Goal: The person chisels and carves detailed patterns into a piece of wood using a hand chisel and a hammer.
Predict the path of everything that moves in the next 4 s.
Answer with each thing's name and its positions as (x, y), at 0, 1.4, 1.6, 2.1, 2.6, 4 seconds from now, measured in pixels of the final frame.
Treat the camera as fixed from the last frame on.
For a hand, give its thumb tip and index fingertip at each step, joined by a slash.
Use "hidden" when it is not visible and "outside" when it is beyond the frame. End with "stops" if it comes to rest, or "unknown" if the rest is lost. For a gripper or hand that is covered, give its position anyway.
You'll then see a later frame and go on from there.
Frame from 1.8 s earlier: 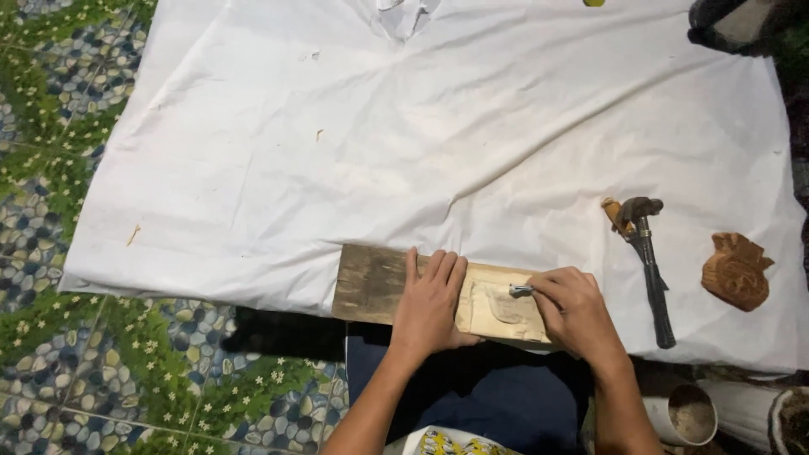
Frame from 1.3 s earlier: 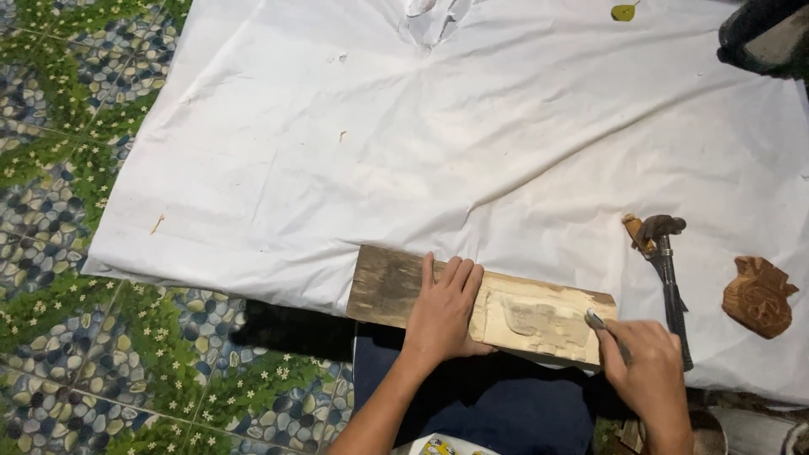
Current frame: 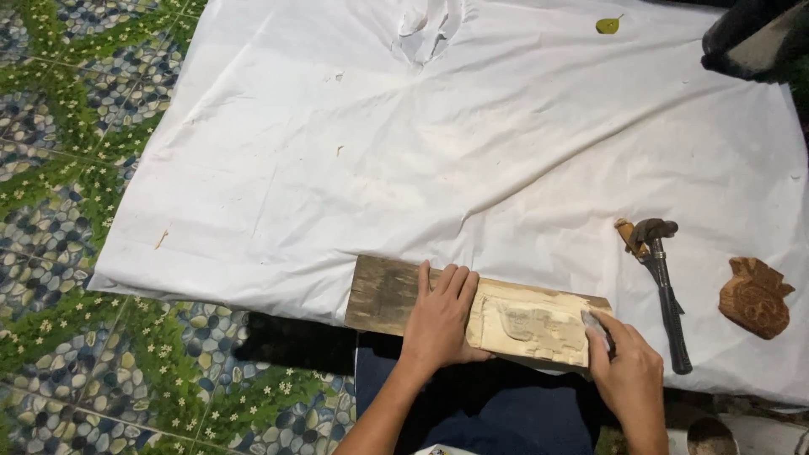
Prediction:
small folded piece of sandpaper: (594, 326) (602, 336) (604, 344) (609, 347) (605, 336) (605, 333)

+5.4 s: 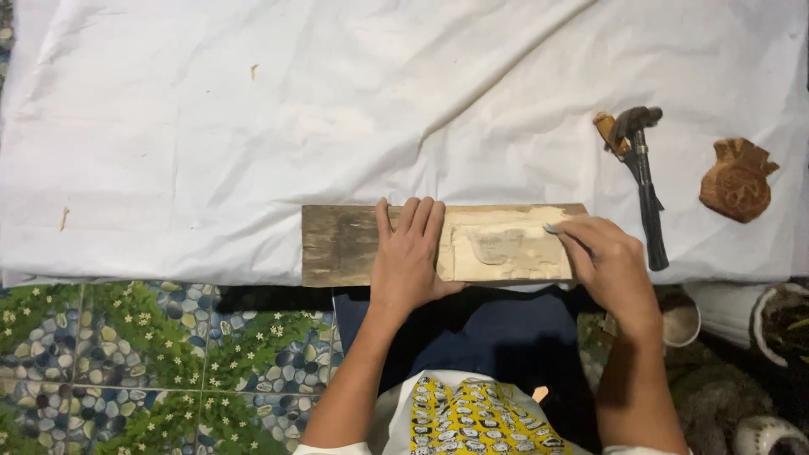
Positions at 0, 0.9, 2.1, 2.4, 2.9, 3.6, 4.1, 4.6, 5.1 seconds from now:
small folded piece of sandpaper: (555, 230) (543, 229) (554, 232) (545, 235) (560, 239) (513, 237) (474, 236) (478, 236) (484, 259)
right hand: (560, 233)/(557, 229) (557, 240)/(548, 224) (567, 245)/(559, 227) (559, 242)/(550, 232) (566, 242)/(557, 238) (522, 235)/(512, 237) (482, 237)/(476, 237) (482, 238)/(477, 237) (473, 249)/(473, 248)

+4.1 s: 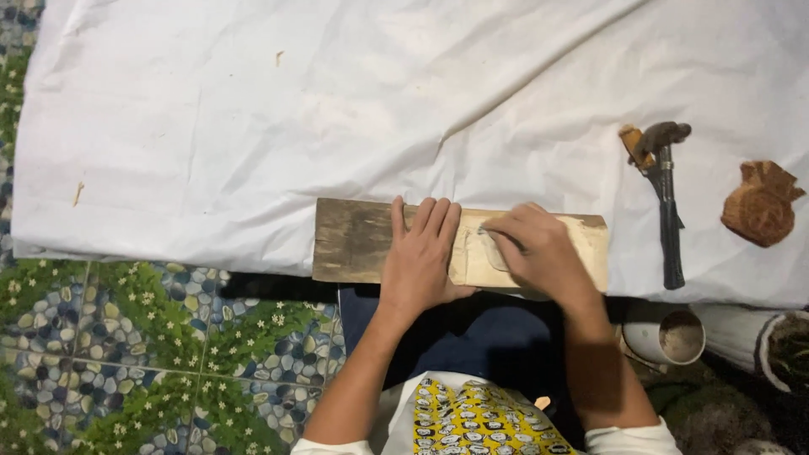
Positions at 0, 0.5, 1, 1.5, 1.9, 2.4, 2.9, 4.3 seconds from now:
small folded piece of sandpaper: (487, 231) (491, 232) (496, 256) (490, 255) (491, 260) (486, 250) (492, 269) (489, 270)
right hand: (495, 233)/(489, 232) (495, 234)/(489, 232) (485, 245)/(485, 244) (479, 241)/(482, 245) (479, 246)/(484, 251) (480, 240)/(480, 247) (486, 255)/(485, 265) (494, 270)/(490, 269)

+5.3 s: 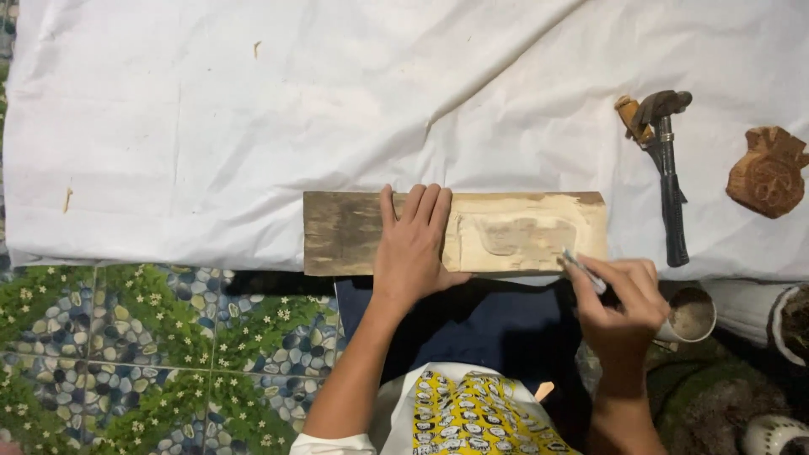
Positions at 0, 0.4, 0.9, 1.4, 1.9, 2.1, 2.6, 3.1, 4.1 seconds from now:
small folded piece of sandpaper: (579, 268) (511, 262) (529, 285) (534, 269) (555, 291) (553, 276) (575, 284) (589, 270) (595, 227)
right hand: (569, 266)/(578, 261) (510, 258)/(513, 256) (529, 275)/(534, 283) (534, 267)/(540, 275) (552, 279)/(560, 286) (548, 274)/(554, 280) (567, 273)/(576, 278) (578, 270)/(589, 281) (583, 225)/(594, 224)

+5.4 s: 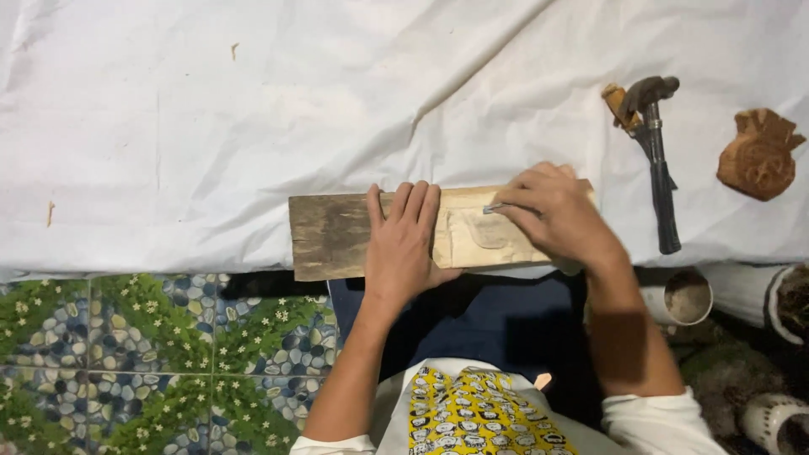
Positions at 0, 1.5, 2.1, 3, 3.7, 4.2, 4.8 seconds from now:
small folded piece of sandpaper: (496, 209) (486, 209) (567, 223) (578, 226) (587, 256) (670, 220) (644, 172)
left hand: (455, 271)/(435, 187) (453, 269)/(434, 185) (457, 266)/(434, 186) (455, 271)/(438, 185) (457, 262)/(444, 178) (460, 261)/(440, 175) (459, 283)/(445, 233)
right hand: (504, 207)/(501, 202) (492, 206)/(489, 202) (572, 229)/(580, 214) (572, 223)/(582, 222) (570, 244)/(578, 251) (653, 225)/(658, 211) (640, 166)/(662, 158)

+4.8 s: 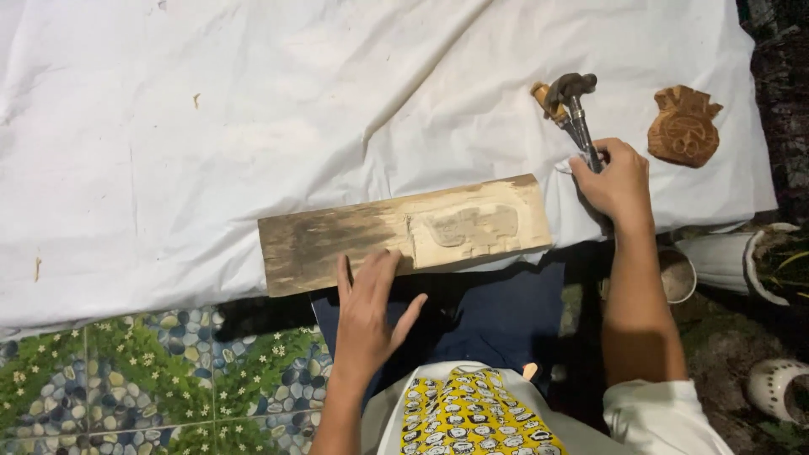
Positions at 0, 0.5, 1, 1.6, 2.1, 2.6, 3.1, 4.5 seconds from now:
claw hammer with black handle: (590, 152) (603, 152) (635, 172) (468, 334) (573, 309) (666, 314) (687, 286) (679, 397)
wooden-handled chisel: (565, 119) (574, 113) (622, 125) (422, 328) (447, 349) (586, 306) (590, 283) (565, 272)
left hand: (421, 296)/(396, 250) (409, 335)/(399, 316) (409, 349)/(394, 319) (446, 318)/(456, 320) (476, 311)/(453, 346) (624, 286)/(604, 300) (652, 283)/(646, 261) (630, 260)/(593, 292)
right hand: (576, 161)/(594, 150) (577, 168)/(589, 166) (603, 177)/(612, 172) (477, 373)/(466, 361) (556, 344)/(551, 329) (630, 335)/(627, 317) (657, 302)/(651, 317) (682, 435)/(675, 399)

